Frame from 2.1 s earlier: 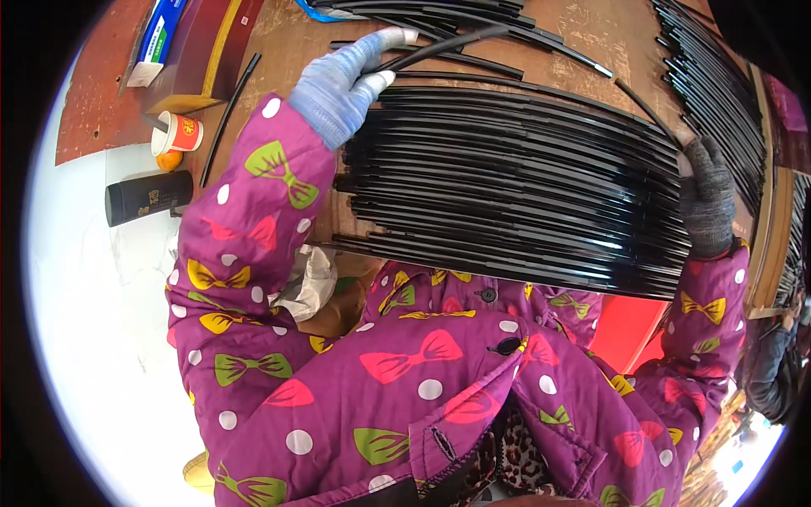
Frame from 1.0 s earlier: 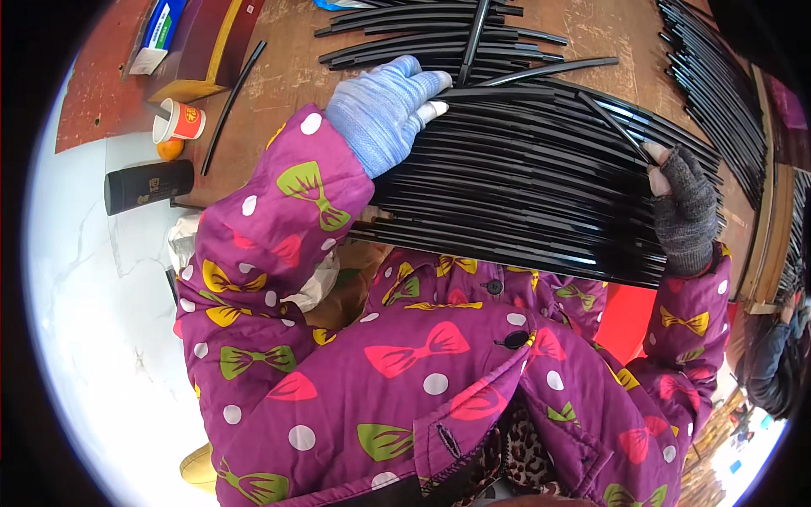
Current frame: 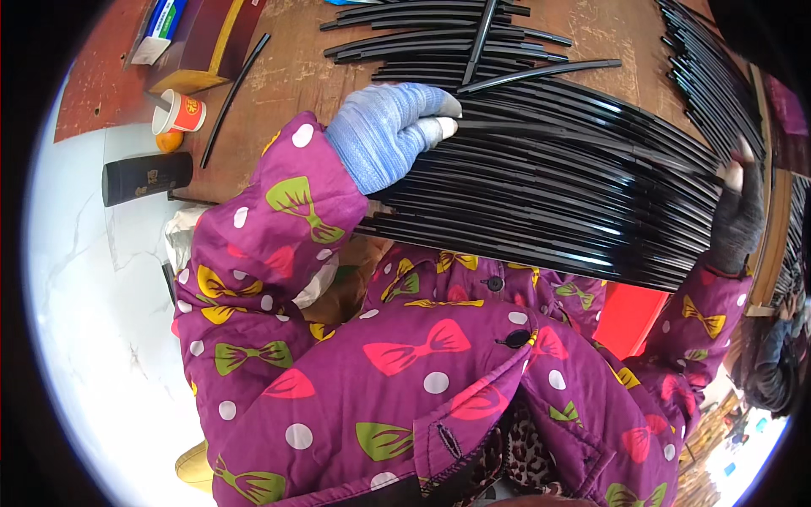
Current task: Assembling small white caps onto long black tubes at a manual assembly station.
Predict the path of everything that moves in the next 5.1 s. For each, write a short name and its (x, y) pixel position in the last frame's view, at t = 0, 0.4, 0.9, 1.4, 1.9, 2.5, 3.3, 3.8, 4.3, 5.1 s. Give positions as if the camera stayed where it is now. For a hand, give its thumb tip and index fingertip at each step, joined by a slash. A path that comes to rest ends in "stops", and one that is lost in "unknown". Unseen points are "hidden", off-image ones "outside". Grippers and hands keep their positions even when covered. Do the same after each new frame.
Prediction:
matte black sleeve tube: (469, 124) (514, 146) (459, 147) (426, 140) (438, 145) (445, 140) (461, 123) hidden hidden hidden
glossy black tube: (640, 152) (591, 166) (598, 160) (604, 161) (601, 169) (600, 169) (644, 174) hidden hidden hidden
long glossy black tube: (539, 72) (539, 72) (539, 72) (539, 72) (539, 72) (539, 72) (539, 72) (539, 72) (554, 72) (613, 52)
short black tube: (480, 38) (480, 38) (480, 38) (480, 38) (480, 38) (480, 38) (480, 38) (480, 38) outside hidden
left hand: (444, 123)/(449, 103) (489, 147)/(494, 129) (438, 149)/(440, 132) (406, 142)/(407, 122) (418, 149)/(425, 133) (422, 143)/(431, 136) (351, 117)/(362, 115) (402, 79)/(393, 66) (478, 49)/(450, 32) (487, 58)/(494, 18)
right hand: (729, 161)/(737, 140) (666, 182)/(652, 161) (708, 186)/(689, 173) (713, 199)/(697, 184) (704, 197)/(691, 187) (707, 205)/(687, 185) (740, 227)/(735, 214) (724, 177)/(726, 173) (574, 80)/(560, 57) (596, 60)/(574, 55)

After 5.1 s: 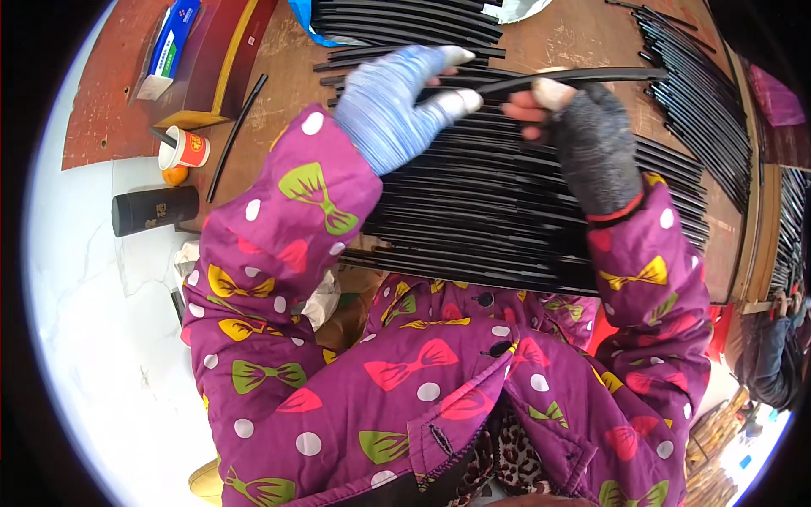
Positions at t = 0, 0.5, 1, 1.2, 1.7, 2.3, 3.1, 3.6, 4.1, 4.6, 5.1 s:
matte black sleeve tube: hidden hidden (415, 54) (430, 57) (433, 87) (474, 96) (464, 108) (450, 130) (451, 131) (435, 145) (444, 145)
glossy black tube: hidden hidden hidden hidden hidden hidden (642, 151) (613, 157) (597, 141) (576, 156) (565, 154)
left hand: (459, 96)/(462, 57) (402, 85)/(406, 66) (412, 63)/(408, 32) (392, 70)/(385, 46) (386, 99)/(380, 76) (405, 110)/(398, 92) (407, 125)/(402, 106) (415, 140)/(416, 119) (417, 145)/(418, 125) (410, 155)/(413, 138) (421, 161)/(424, 137)
right hand: (553, 87)/(535, 84) (700, 149)/(701, 140) (712, 164)/(711, 155) (717, 163)/(717, 150) (704, 158)/(705, 154) (708, 156)/(712, 142) (659, 174)/(658, 152) (645, 174)/(636, 156) (675, 132)/(672, 109) (700, 174)/(691, 157) (686, 182)/(669, 174)

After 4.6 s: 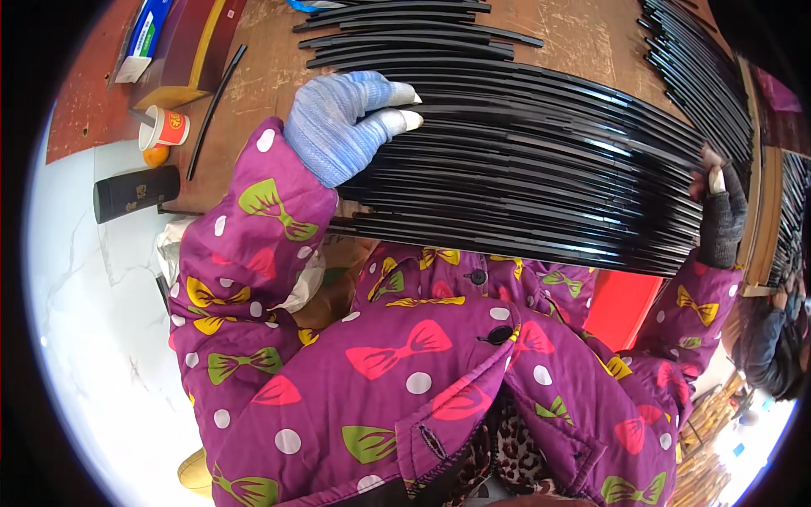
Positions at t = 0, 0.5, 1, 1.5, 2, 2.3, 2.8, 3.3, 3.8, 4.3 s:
matte black sleeve tube: (437, 109) (447, 111) (441, 98) (404, 118) (445, 129) (450, 119) (423, 133) (427, 151) stops
glossy black tube: (608, 137) (599, 135) (558, 133) (586, 151) (651, 181) (685, 184) (631, 177) (610, 157) stops
matte black sleeve tube: hidden hidden hidden hidden hidden hidden hidden (445, 65) (435, 100) (424, 50)
left hand: (408, 119)/(411, 100) (420, 127)/(424, 100) (426, 107)/(428, 84) (376, 117)/(380, 109) (345, 125)/(346, 118) (311, 130)/(314, 120) (333, 130)/(332, 122) (409, 74)/(413, 50) (383, 63)/(396, 46) (387, 72)/(423, 42)
right hand: (720, 169)/(710, 149) (708, 177)/(690, 164) (704, 178)/(690, 164) (705, 194)/(689, 174) (726, 214)/(719, 202) (734, 208)/(719, 192) (729, 218)/(722, 209) (717, 145)/(723, 129) (716, 139)/(713, 115) (682, 119)/(677, 96)

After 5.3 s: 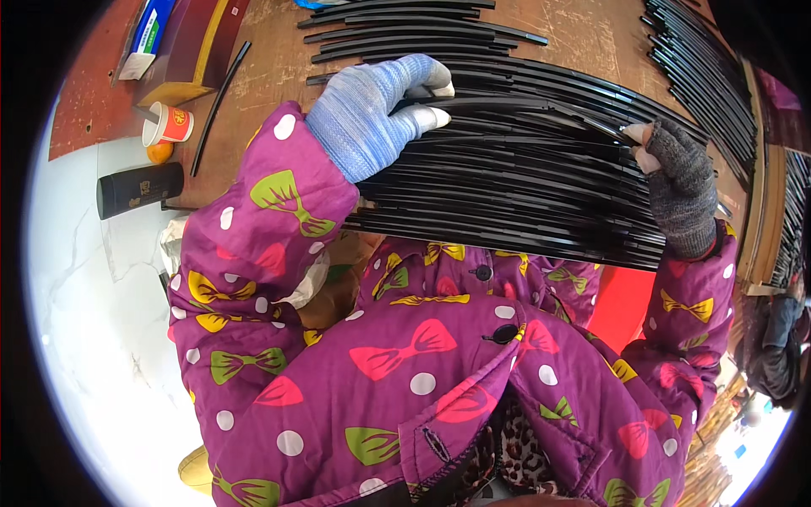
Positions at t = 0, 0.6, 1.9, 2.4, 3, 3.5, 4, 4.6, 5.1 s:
matte black sleeve tube: (463, 103) (462, 107) (515, 151) (428, 129) (432, 118) (440, 117) (415, 110) hidden hidden
glossy black tube: (627, 134) (619, 136) (604, 175) (599, 154) (621, 147) (618, 145) (620, 132) hidden hidden
left hand: (435, 114)/(442, 86) (430, 112)/(436, 98) (500, 161)/(504, 137) (386, 129)/(391, 115) (368, 119)/(371, 106) (362, 122)/(368, 113) (322, 125)/(326, 114) (359, 84)/(362, 75) (382, 82)/(390, 72)
right hand: (646, 150)/(638, 127) (638, 149)/(628, 129) (612, 171)/(593, 157) (710, 189)/(689, 177) (721, 203)/(709, 178) (716, 195)/(709, 171) (723, 173)/(720, 165) (720, 172)/(725, 157) (723, 143)/(726, 131)

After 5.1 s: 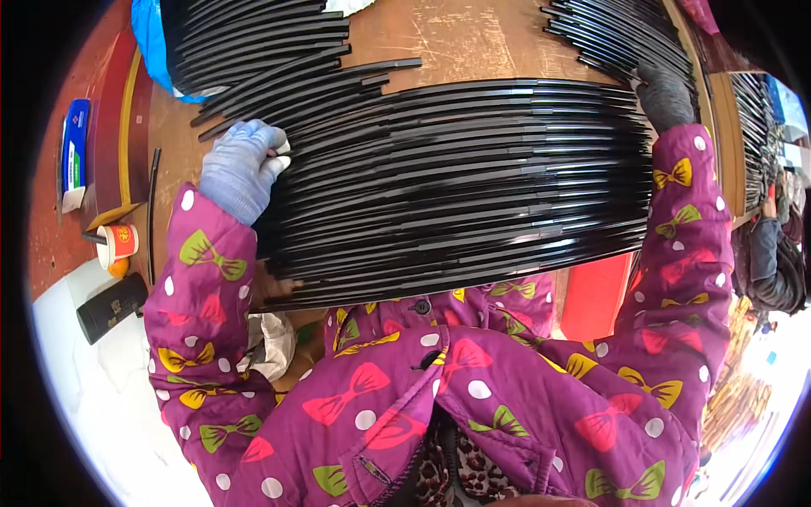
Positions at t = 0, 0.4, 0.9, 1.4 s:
matte black sleeve tube: hidden (317, 127) (313, 132) (315, 147)
glossy black tube: hidden hidden (595, 87) (513, 124)
right hand: (642, 82)/(642, 68) (633, 78)/(631, 70) (592, 93)/(576, 69) (522, 131)/(504, 110)

